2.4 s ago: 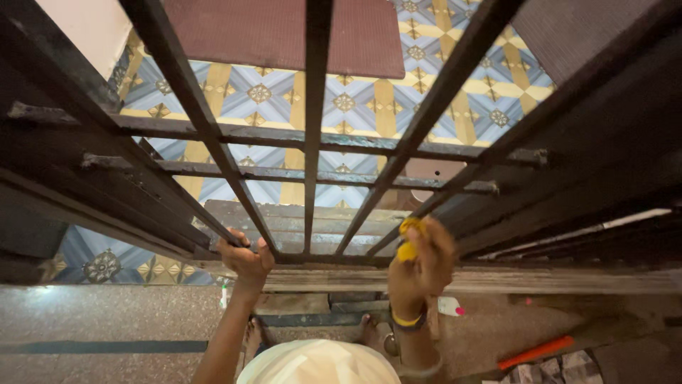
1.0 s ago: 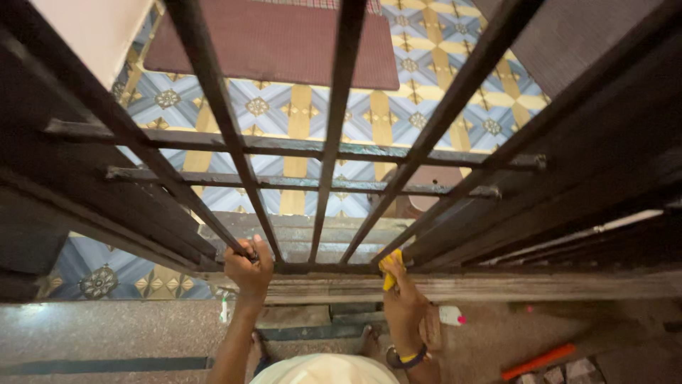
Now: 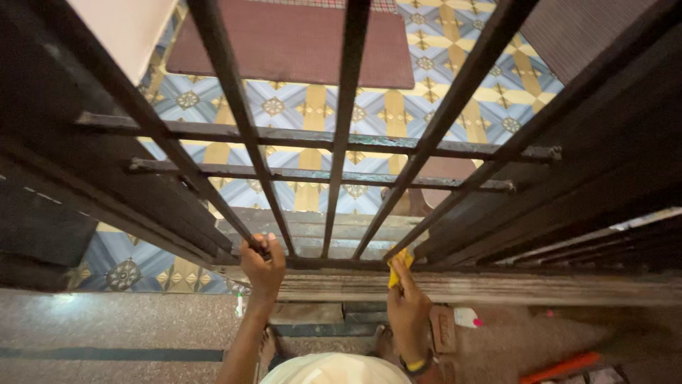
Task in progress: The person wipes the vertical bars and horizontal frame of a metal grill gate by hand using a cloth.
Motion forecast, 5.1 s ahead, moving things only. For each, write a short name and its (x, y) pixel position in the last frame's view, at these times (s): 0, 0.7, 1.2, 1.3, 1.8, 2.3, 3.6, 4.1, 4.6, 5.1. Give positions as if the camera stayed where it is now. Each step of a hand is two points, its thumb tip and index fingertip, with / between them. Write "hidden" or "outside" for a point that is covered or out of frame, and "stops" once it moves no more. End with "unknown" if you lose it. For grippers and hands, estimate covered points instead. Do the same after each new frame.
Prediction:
yellow cloth: (400, 267) (372, 257) (371, 262) (371, 262) (372, 256) (342, 255) (316, 290) (316, 297) (309, 261) (312, 251)
left hand: (272, 237)/(262, 240) (272, 236)/(261, 238) (272, 238)/(258, 237) (272, 238)/(257, 236) (266, 232)/(262, 241) (266, 228)/(262, 243) (297, 292)/(271, 278) (319, 304)/(318, 282) (304, 261)/(301, 251) (316, 260)/(314, 251)
right hand: (397, 285)/(398, 260) (374, 287)/(366, 253) (376, 290)/(363, 257) (377, 291)/(362, 258) (379, 286)/(363, 250) (361, 289)/(346, 256) (338, 298)/(320, 272) (327, 300)/(313, 282) (431, 242)/(445, 239) (428, 233)/(438, 237)

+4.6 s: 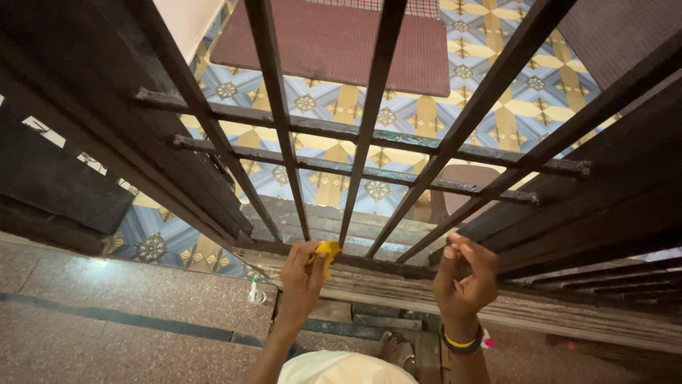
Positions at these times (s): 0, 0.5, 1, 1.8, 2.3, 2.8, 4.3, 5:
yellow cloth: (326, 254) (329, 245) (333, 243) (336, 247) (340, 247) (344, 260) (317, 262) (303, 236)
left hand: (321, 253)/(319, 243) (333, 254)/(332, 245) (329, 268)/(333, 236) (323, 273)/(334, 233) (330, 270)/(339, 233) (330, 273)/(340, 237) (312, 275)/(309, 249) (300, 258)/(303, 225)
right hand: (451, 248)/(465, 246) (448, 239)/(459, 244) (448, 240)/(453, 246) (455, 240)/(481, 258) (451, 240)/(463, 245) (455, 237)/(463, 240) (450, 241)/(458, 244) (449, 244)/(456, 249)

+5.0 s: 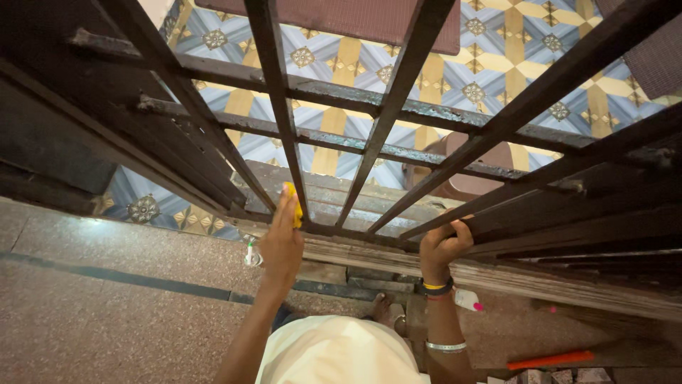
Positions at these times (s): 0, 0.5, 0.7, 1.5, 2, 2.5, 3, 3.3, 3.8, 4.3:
yellow cloth: (293, 205) (292, 211) (293, 229) (273, 207) (222, 143) (272, 213) (218, 178) (273, 217) (247, 174) (265, 221)
left hand: (290, 227)/(293, 193) (288, 234)/(296, 195) (281, 252)/(289, 215) (272, 221)/(270, 192) (228, 157)/(223, 126) (273, 223)/(269, 208) (226, 175)/(201, 151) (274, 229)/(260, 210) (241, 177)/(237, 161) (267, 229)/(257, 209)

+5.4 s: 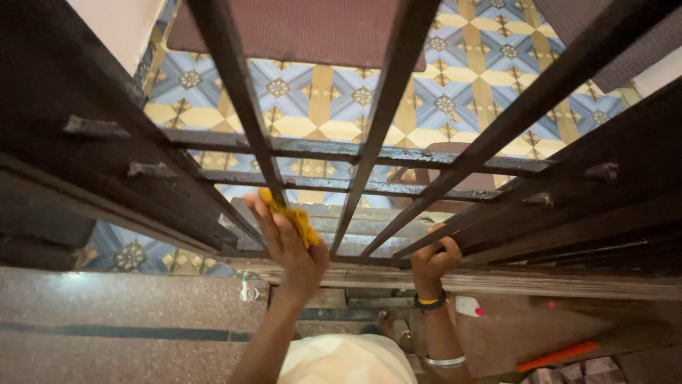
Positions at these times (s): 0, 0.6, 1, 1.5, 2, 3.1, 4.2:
yellow cloth: (292, 220) (297, 249) (283, 201) (307, 236) (366, 218) (359, 256) (351, 276)
left hand: (307, 231)/(279, 219) (299, 261)/(293, 240) (281, 216)/(297, 190) (300, 244)/(307, 235) (369, 225)/(352, 207) (351, 267)/(355, 249) (347, 282)/(336, 277)
right hand: (438, 233)/(434, 235) (435, 232)/(433, 233) (441, 233)/(433, 237) (442, 234)/(437, 238) (441, 234)/(435, 238) (434, 235)/(430, 234) (358, 291)/(379, 273)

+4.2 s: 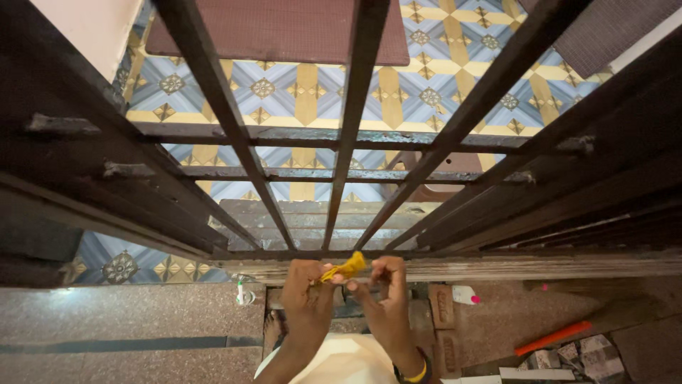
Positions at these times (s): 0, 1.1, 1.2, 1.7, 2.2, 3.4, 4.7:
yellow cloth: (344, 268) (356, 298) (356, 298) (381, 256) (371, 245) (400, 225) (456, 212)
left hand: (340, 274)/(329, 269) (344, 282)/(350, 249) (344, 281)/(358, 255) (335, 272)/(317, 244) (313, 224)/(361, 216) (320, 222)/(361, 226) (314, 219)/(360, 217)
right hand: (352, 283)/(372, 264) (359, 309)/(350, 282) (358, 311)/(353, 280) (377, 262)/(383, 243) (365, 252)/(372, 229) (384, 225)/(386, 201) (456, 219)/(444, 209)

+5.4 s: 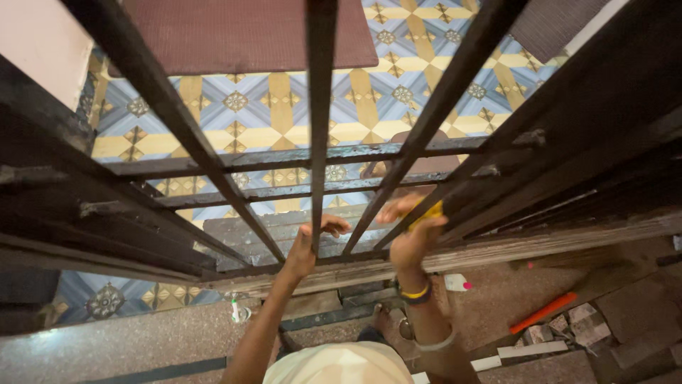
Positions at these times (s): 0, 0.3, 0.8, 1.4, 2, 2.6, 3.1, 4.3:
yellow cloth: (428, 215) (387, 236) (424, 204) (388, 231) (427, 235) (420, 210) (432, 209) (373, 250)
left hand: (302, 229)/(345, 227) (302, 228)/(345, 226) (304, 228)/(345, 236) (305, 232)/(332, 233) stops
right hand: (444, 224)/(402, 209) (414, 238)/(383, 231) (493, 203)/(409, 226) (413, 221)/(375, 241) (421, 231)/(435, 218) (409, 209)/(417, 210) (418, 211)/(439, 223) (380, 261)/(373, 250)

